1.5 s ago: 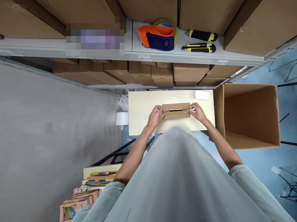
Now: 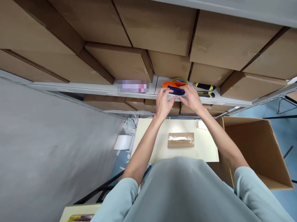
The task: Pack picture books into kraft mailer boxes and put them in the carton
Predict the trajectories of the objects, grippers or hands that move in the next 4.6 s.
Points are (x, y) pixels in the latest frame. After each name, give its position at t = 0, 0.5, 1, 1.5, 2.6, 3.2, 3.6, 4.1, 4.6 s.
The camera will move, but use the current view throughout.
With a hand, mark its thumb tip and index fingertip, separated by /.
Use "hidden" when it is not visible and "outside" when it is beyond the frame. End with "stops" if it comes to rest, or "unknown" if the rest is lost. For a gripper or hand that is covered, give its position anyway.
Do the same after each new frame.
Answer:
orange and blue tape dispenser: (175, 87) (175, 87) (184, 130) (191, 148) (189, 150) (190, 145) (186, 140) stops
left hand: (173, 97)/(173, 93) (168, 97)/(169, 92) (170, 133)/(171, 128) (182, 149)/(183, 145) (179, 151)/(178, 151) (166, 145)/(165, 144) (166, 142)/(166, 142) (169, 140)/(167, 139) unknown
right hand: (176, 97)/(178, 90) (170, 95)/(176, 87) (183, 140)/(186, 130) (191, 159)/(192, 148) (188, 161)/(191, 150) (189, 154)/(195, 150) (184, 148)/(192, 145) (183, 147)/(190, 143) (183, 148)/(189, 144)

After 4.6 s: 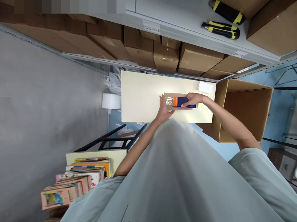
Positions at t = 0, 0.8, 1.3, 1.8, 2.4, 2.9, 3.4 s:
orange and blue tape dispenser: (185, 102) (204, 101) (211, 101) (205, 102) (207, 101) (186, 12) outside
right hand: (180, 109)/(187, 106) (201, 108)/(205, 106) (208, 107)/(211, 106) (197, 110)/(197, 106) (202, 105)/(207, 100) (189, 29)/(191, 13) (175, 7)/outside

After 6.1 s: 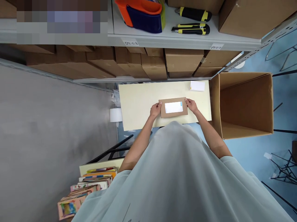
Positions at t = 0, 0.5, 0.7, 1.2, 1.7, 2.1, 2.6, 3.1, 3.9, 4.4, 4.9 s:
white label sticker: hidden hidden hidden hidden (197, 84) (198, 85) (205, 79) (208, 87) (207, 96) (172, 102) (169, 102)
left hand: (161, 102)/(162, 105) (164, 110)/(162, 107) (163, 108)/(161, 106) (180, 95)/(177, 87) (190, 88)/(192, 89) (190, 87)/(191, 89) (197, 86)/(198, 81) (198, 90)/(202, 87) (203, 86)/(201, 93) (170, 101)/(168, 103) (159, 110)/(158, 111)

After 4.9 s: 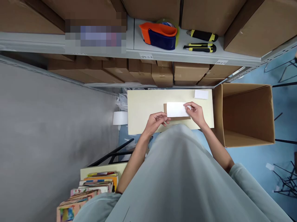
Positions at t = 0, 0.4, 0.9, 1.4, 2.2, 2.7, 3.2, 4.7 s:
white label sticker: (178, 110) (180, 109) (176, 110) (177, 110) (171, 107) (166, 110) (169, 110) (185, 115)
left hand: (169, 117)/(168, 118) (171, 116)/(168, 118) (176, 116)/(175, 118) (174, 115)/(174, 117) (132, 109)/(130, 111) unknown
right hand: (185, 107)/(184, 107) (186, 106)/(185, 106) (175, 114)/(176, 116) (178, 112)/(179, 115) (184, 104)/(185, 108) (170, 107)/(173, 111) (171, 109)/(174, 113) (190, 115)/(191, 118)

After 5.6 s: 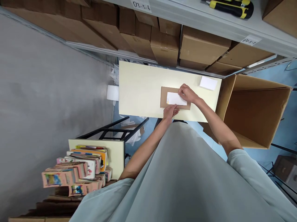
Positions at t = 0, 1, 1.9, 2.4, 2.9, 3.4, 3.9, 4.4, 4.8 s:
kraft mailer box: (175, 98) (175, 98) (175, 98) (175, 98) (176, 99) (176, 100) (169, 87) (159, 86) (160, 85)
white label sticker: (177, 99) (177, 99) (176, 99) (177, 99) (176, 99) (176, 100) (170, 87) (160, 86) (161, 85)
left hand: (178, 103)/(176, 106) (177, 103)/(175, 105) (176, 107)/(176, 108) (170, 113)/(169, 101) (173, 102)/(172, 91) (169, 109)/(170, 98) (156, 91)/(155, 80) (149, 83)/(142, 71) outside

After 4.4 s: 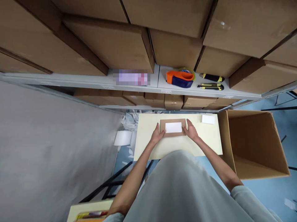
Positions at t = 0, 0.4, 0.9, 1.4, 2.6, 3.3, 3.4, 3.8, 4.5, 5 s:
orange and blue tape dispenser: (181, 78) (179, 78) (180, 81) (194, 132) (207, 150) (197, 133) (196, 132) (195, 130) (193, 129) (194, 128)
left hand: (166, 128)/(160, 119) (176, 88)/(172, 73) (176, 98)/(170, 84) (184, 142)/(184, 134) (193, 156)/(194, 156) (179, 140)/(179, 141) (178, 139)/(178, 139) (179, 138)/(179, 137) (177, 133)/(174, 134) (180, 135)/(178, 135)
right hand: (184, 124)/(186, 117) (176, 83)/(181, 71) (174, 88)/(181, 82) (192, 144)/(196, 137) (206, 160)/(210, 155) (197, 139)/(199, 135) (196, 138)/(198, 134) (195, 136)/(197, 132) (193, 135)/(195, 131) (193, 134)/(194, 129)

